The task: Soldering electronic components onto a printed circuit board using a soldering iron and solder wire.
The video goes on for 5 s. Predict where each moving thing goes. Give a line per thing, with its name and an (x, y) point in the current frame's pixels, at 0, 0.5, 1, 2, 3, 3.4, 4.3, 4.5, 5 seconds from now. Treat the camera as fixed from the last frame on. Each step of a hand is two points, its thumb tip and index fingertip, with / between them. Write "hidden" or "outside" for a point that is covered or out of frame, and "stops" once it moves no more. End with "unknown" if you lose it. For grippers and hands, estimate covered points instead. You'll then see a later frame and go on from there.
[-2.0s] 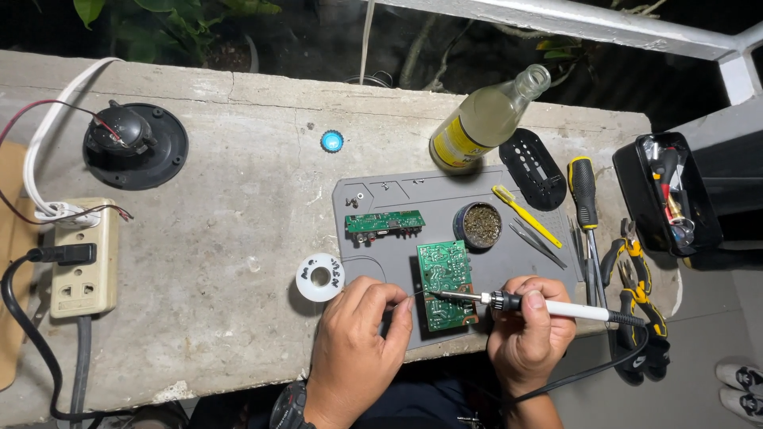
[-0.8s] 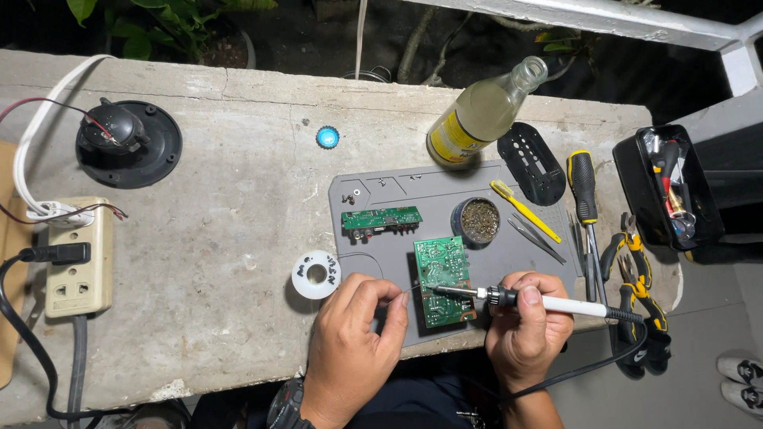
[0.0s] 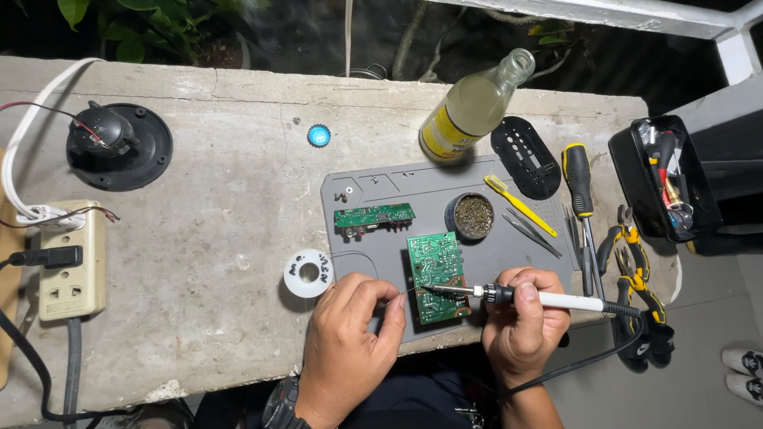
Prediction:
white and black soldering iron: (527, 297) (525, 297) (524, 298) (521, 320) (523, 315) stops
right hand: (528, 287)/(517, 288) (525, 288)/(516, 288) (525, 287)/(515, 288) (524, 312)/(517, 309) (524, 308)/(518, 305) stops

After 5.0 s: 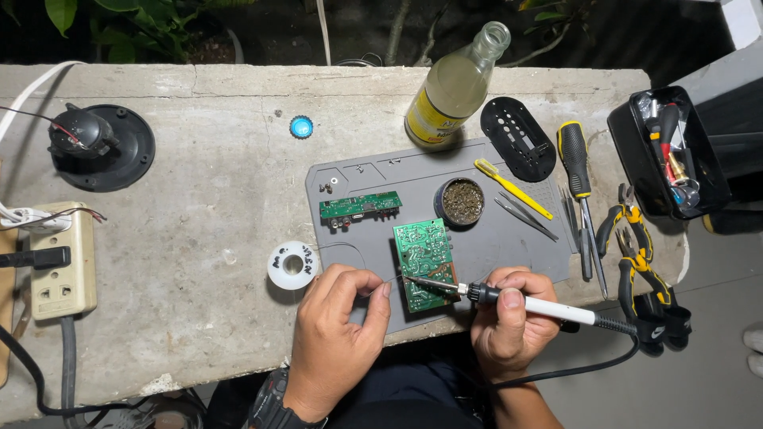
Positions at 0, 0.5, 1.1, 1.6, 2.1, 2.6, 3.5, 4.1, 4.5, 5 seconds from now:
white and black soldering iron: (510, 300) (519, 310) (508, 313) (506, 313) (517, 304) (513, 301) (513, 301) (517, 281) stops
right hand: (511, 292)/(506, 289) (519, 303)/(515, 297) (506, 306)/(508, 301) (504, 306)/(508, 301) (519, 298)/(513, 294) (515, 294)/(509, 292) (516, 294)/(510, 290) (519, 273)/(512, 274) (515, 272)/(509, 272) (511, 271)/(505, 274)

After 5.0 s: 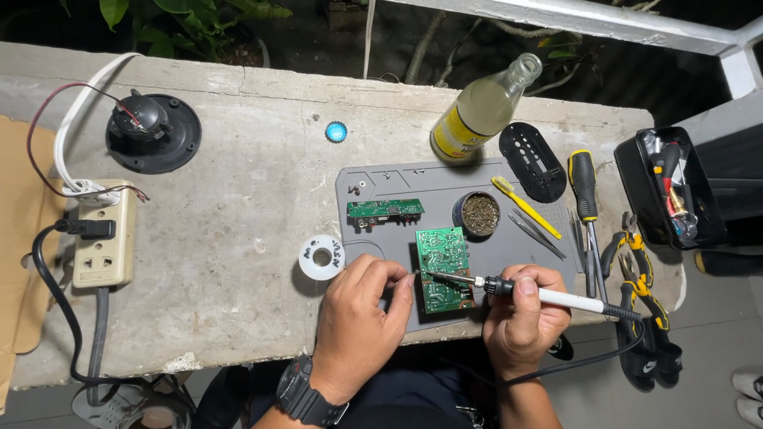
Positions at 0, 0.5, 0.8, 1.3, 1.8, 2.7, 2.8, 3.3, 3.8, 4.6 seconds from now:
white and black soldering iron: (526, 291) (526, 291) (525, 291) (544, 303) (554, 290) (566, 239) (561, 237) (558, 245) (564, 279) (549, 287)
left hand: (405, 278)/(402, 282) (405, 277)/(403, 282) (403, 276)/(399, 281) (405, 279)/(396, 286) (405, 278)/(407, 276) (409, 288)/(409, 287) (411, 287)/(411, 289) (414, 277)/(414, 282) (417, 271)/(411, 268) (416, 274)/(412, 273)
right hand: (526, 281)/(519, 284) (526, 281)/(520, 283) (526, 281)/(519, 283) (546, 297)/(536, 291) (557, 281)/(544, 277) (554, 231)/(553, 229) (550, 229)/(550, 228) (551, 238)/(552, 233) (572, 271)/(548, 264) (551, 280)/(531, 276)

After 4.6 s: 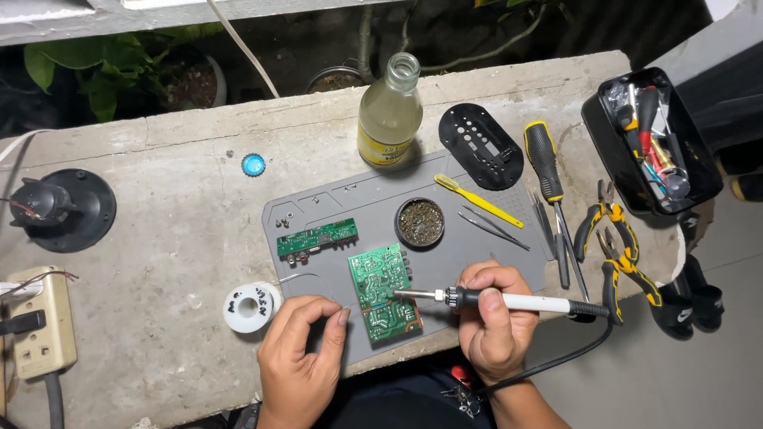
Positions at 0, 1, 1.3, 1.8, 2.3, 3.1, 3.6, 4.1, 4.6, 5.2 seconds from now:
white and black soldering iron: (491, 299) (473, 298) (472, 298) (471, 297) (470, 296) (471, 296) stops
right hand: (490, 293)/(474, 287) (470, 289)/(459, 288) (468, 288)/(458, 288) (468, 289)/(458, 287) (466, 287)/(456, 287) (468, 287)/(457, 287) (470, 288)/(462, 286) (469, 288)/(460, 287) (468, 288)/(461, 286) (478, 287)/(466, 286)

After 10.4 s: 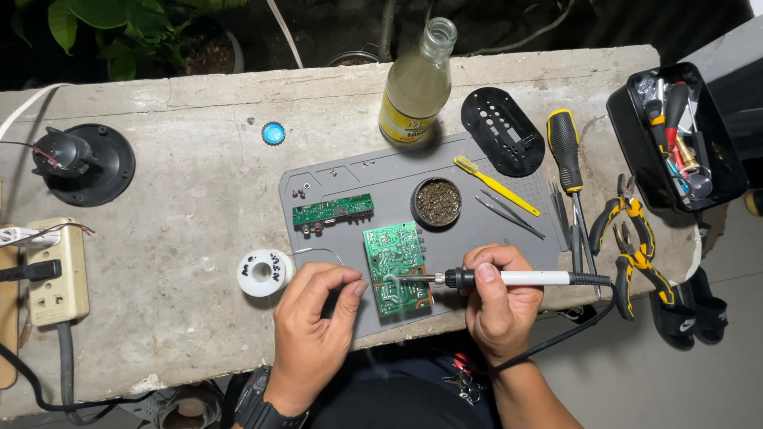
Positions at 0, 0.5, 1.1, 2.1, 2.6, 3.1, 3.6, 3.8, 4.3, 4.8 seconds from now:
white and black soldering iron: (488, 278) (488, 278) (497, 276) (489, 276) (488, 275) (489, 276) (508, 275) (501, 274) (489, 277) (486, 276)
strand of solder wire: (364, 280) (356, 279) (357, 280) (365, 283) (367, 283) (346, 280) (353, 281) (358, 281) (361, 278) (367, 275)
left hand: (359, 283)/(358, 279) (351, 283)/(352, 275) (352, 284)/(352, 275) (359, 285)/(361, 286) (362, 286)/(362, 286) (341, 285)/(342, 282) (349, 286)/(350, 284) (353, 287)/(354, 283) (357, 283)/(356, 279) (361, 282)/(360, 276)
right hand: (485, 267)/(477, 269) (485, 267)/(478, 267) (498, 266)/(485, 267) (486, 264)/(478, 266) (487, 264)/(478, 266) (489, 265)/(481, 266) (510, 265)/(496, 263) (501, 265)/(489, 266) (485, 267)/(477, 269) (482, 265)/(474, 268)

